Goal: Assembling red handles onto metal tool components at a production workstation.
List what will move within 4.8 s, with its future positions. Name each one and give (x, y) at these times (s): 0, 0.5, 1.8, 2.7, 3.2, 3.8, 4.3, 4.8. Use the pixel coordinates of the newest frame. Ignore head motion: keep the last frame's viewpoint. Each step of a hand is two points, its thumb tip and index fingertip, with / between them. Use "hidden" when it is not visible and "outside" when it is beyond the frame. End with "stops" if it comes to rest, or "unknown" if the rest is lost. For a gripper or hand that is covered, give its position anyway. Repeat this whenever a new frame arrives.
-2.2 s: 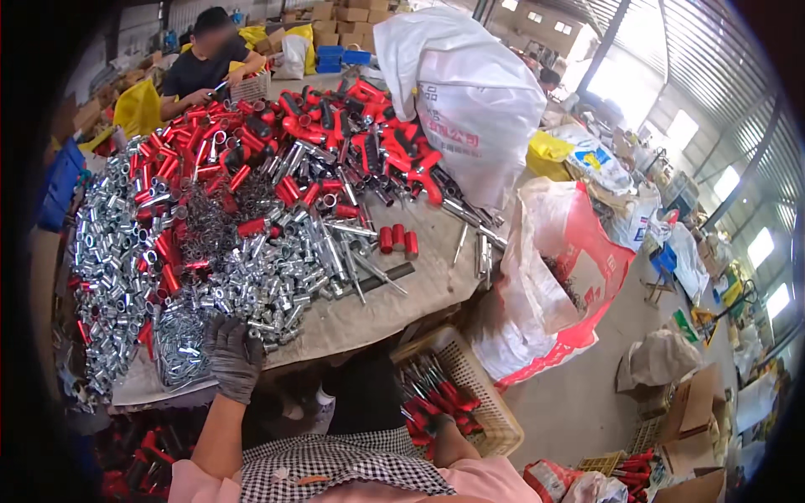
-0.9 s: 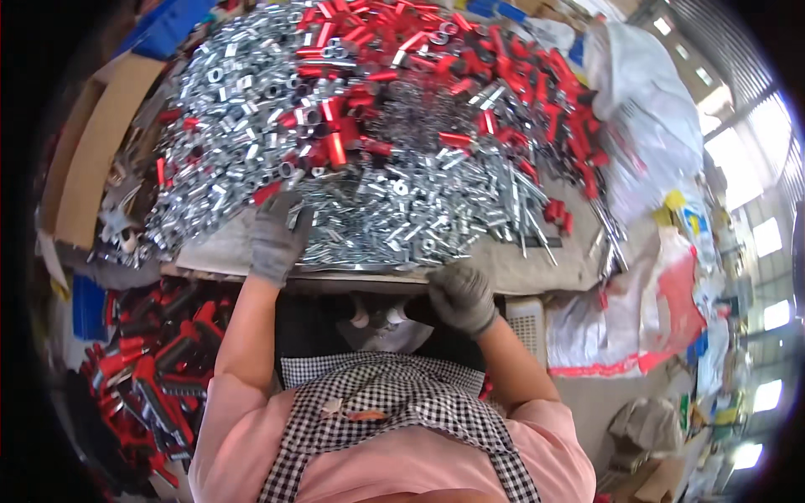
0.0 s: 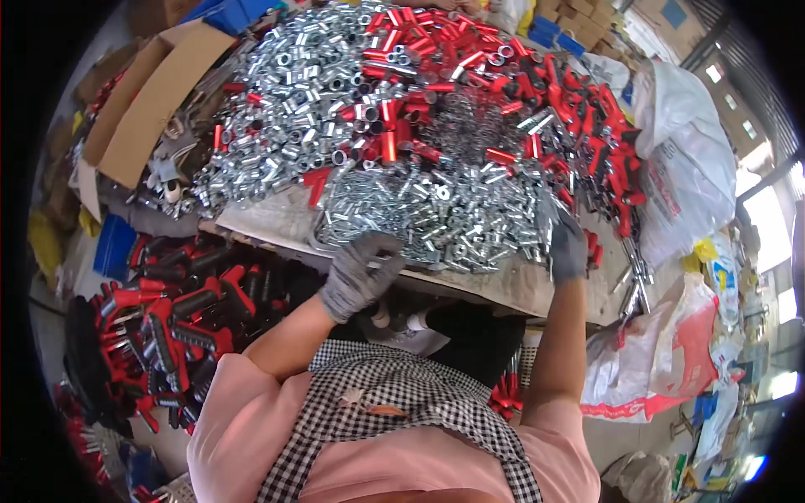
steel rod assembly: (553, 214) (430, 291) (457, 282) (550, 260) (547, 256) (556, 243) (544, 249) (540, 252)
left hand: (400, 264)/(395, 247) (437, 286)/(428, 260) (463, 271)/(455, 259) (519, 262)/(524, 246) (485, 290)/(488, 275) (432, 282)/(438, 261) (399, 244)/(400, 230) (388, 241)/(386, 234)
right hand: (557, 221)/(553, 201) (429, 317)/(432, 287) (456, 302)/(451, 285) (543, 275)/(542, 266) (542, 269)/(540, 261) (548, 260)/(543, 257) (536, 268)/(540, 258) (522, 264)/(528, 258)

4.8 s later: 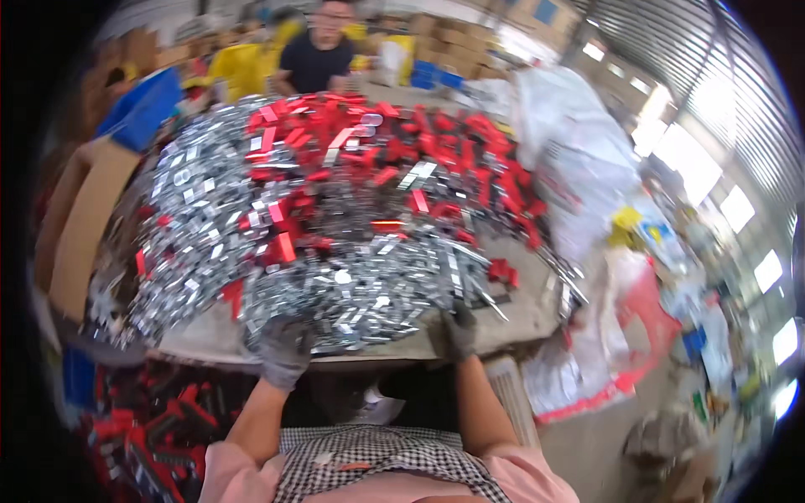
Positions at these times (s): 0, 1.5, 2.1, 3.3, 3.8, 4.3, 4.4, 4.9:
steel rod assembly: (455, 296) (418, 302) (413, 306) (374, 357) (354, 391) (408, 313) (388, 337) (378, 347)
short steel sleeve: hidden hidden hidden (226, 211) (333, 380) hidden hidden hidden
left hand: (309, 334)/(304, 328) (262, 214)/(257, 205) (229, 202)/(227, 196) (234, 217)/(235, 210) (350, 400)/(348, 379) (279, 295)/(259, 279) (278, 293)/(264, 281) (272, 296)/(273, 282)
right hand: (442, 312)/(446, 305) (411, 309)/(409, 310) (405, 309)/(408, 303) (380, 376)/(377, 363) (353, 411)/(355, 353) (409, 324)/(394, 327) (406, 336)/(385, 349) (394, 370)/(392, 347)

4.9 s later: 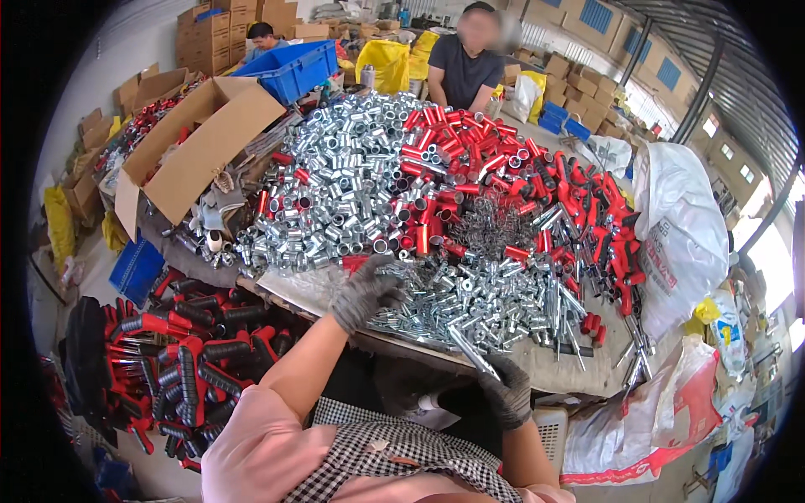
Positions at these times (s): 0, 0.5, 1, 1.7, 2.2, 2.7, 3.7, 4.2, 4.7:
steel rod assembly: (475, 353) (439, 388) (442, 395) (454, 386) (522, 340) (528, 342) (541, 333) (546, 326) (496, 346)
left hand: (395, 278)/(397, 267) (424, 393)/(434, 375) (426, 404)/(438, 387) (435, 395)/(460, 372) (570, 276)/(555, 251) (556, 227)/(547, 208) (586, 216)/(584, 206) (391, 256)/(391, 254) (362, 234)/(371, 245)
right hand: (484, 377)/(486, 357) (443, 401)/(449, 367) (437, 409)/(443, 375) (440, 394)/(448, 361) (519, 354)/(528, 343) (524, 355)/(534, 346) (535, 346)/(543, 340) (540, 342)/(546, 336) (500, 368)/(504, 358)

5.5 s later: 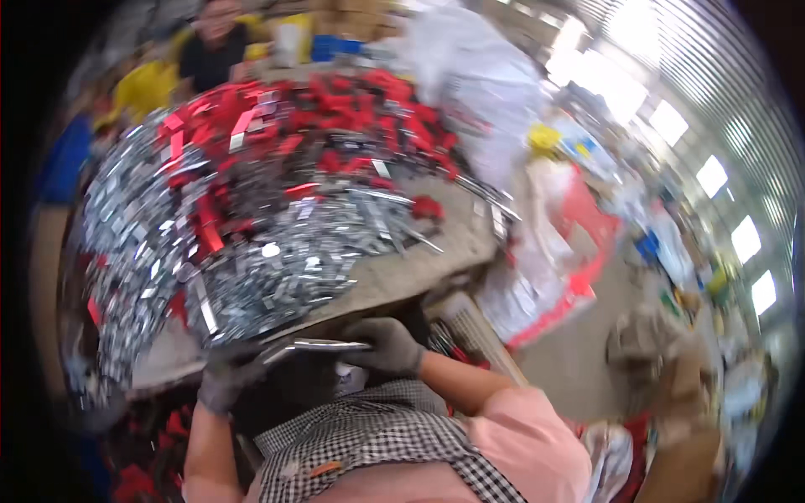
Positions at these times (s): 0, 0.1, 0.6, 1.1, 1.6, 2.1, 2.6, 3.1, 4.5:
steel rod assembly: (333, 346) (347, 347) (340, 356) (341, 368) hidden hidden hidden hidden hidden
chrome tube: (277, 355) (294, 353) (296, 362) (317, 374) (331, 380) (344, 396) (350, 358) (332, 366) (314, 363)
left hand: (266, 365)/(267, 350) (278, 366)/(279, 347) (280, 374)/(280, 357) (300, 383)/(301, 368) (316, 375)/(313, 379) (337, 383)/(328, 395) (238, 333)/(233, 331) (250, 291)/(248, 268) (280, 343)/(280, 341)
right hand: (350, 356)/(347, 335) (362, 360)/(362, 339) (354, 363)/(352, 349) (343, 382)/(338, 362) (330, 395)/(325, 368) (341, 410)/(337, 391) (361, 376)/(359, 354) (349, 382)/(343, 363) (321, 384)/(313, 352)

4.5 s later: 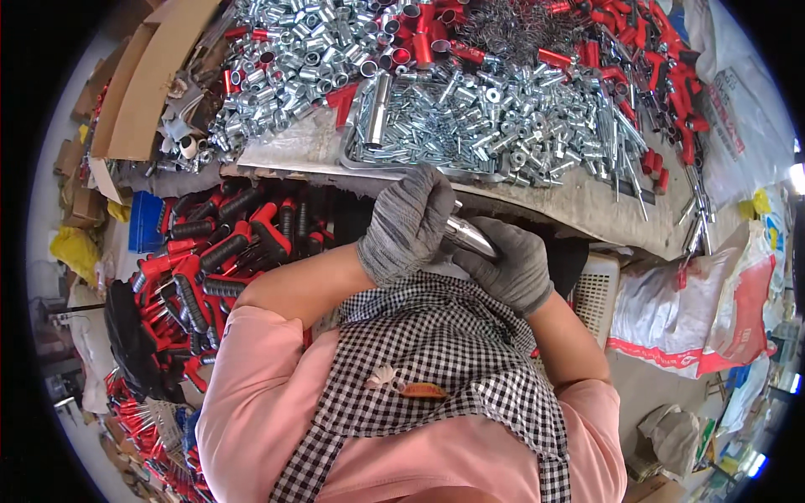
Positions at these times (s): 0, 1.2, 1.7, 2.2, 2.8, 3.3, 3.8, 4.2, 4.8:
chrome tube: (468, 235) (458, 275) (474, 267) (472, 249) (467, 216) (460, 216) (467, 205) (461, 208) (458, 234)
red metal sleeve: (341, 94) (341, 94) (341, 94) (341, 94) (341, 94) (330, 88) (290, 32) (368, 121) (404, 171)
left hand: (445, 193)/(445, 190) (447, 291)/(434, 266) (460, 283)/(444, 257) (454, 259)/(451, 236) (339, 111)/(334, 93) (341, 97)/(332, 80) (328, 36)/(306, 32) (368, 119)/(384, 105) (426, 194)/(418, 147)
right hand: (459, 260)/(472, 221) (464, 285)/(466, 256) (483, 272)/(489, 248) (488, 276)/(477, 232) (489, 262)/(482, 225) (479, 261)/(473, 227) (476, 252)/(474, 220) (474, 257)/(469, 226) (476, 277)/(463, 247)

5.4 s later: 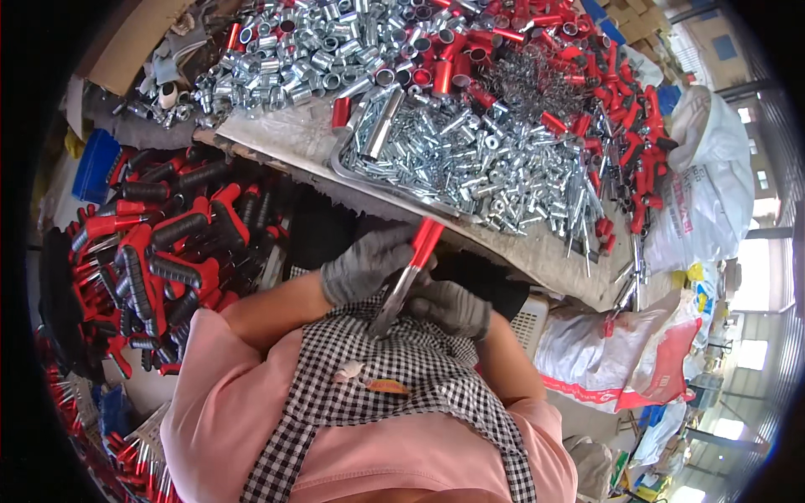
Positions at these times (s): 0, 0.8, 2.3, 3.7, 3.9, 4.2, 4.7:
chrome tube: (395, 299) hidden hidden hidden hidden (369, 161) (351, 197)
red metal sleeve: (425, 241) (425, 230) (498, 234) (441, 291) (446, 292) (469, 273) (449, 274)
red and black pistol-grip handle: (639, 211) (639, 211) (597, 255) (497, 288) (498, 291) (479, 309) (478, 313)
left hand: (418, 255)/(434, 242) (413, 256)/(416, 223) (448, 247)/(459, 219) (409, 304)/(414, 278) (411, 309)/(418, 286) (434, 234)/(445, 217) (414, 255)/(416, 229)
right hand: (419, 305)/(406, 292) (489, 232)/(485, 212) (624, 256)/(612, 231) (482, 309)/(471, 287) (484, 312)/(474, 290) (478, 305)/(466, 277) (469, 303)/(452, 287)

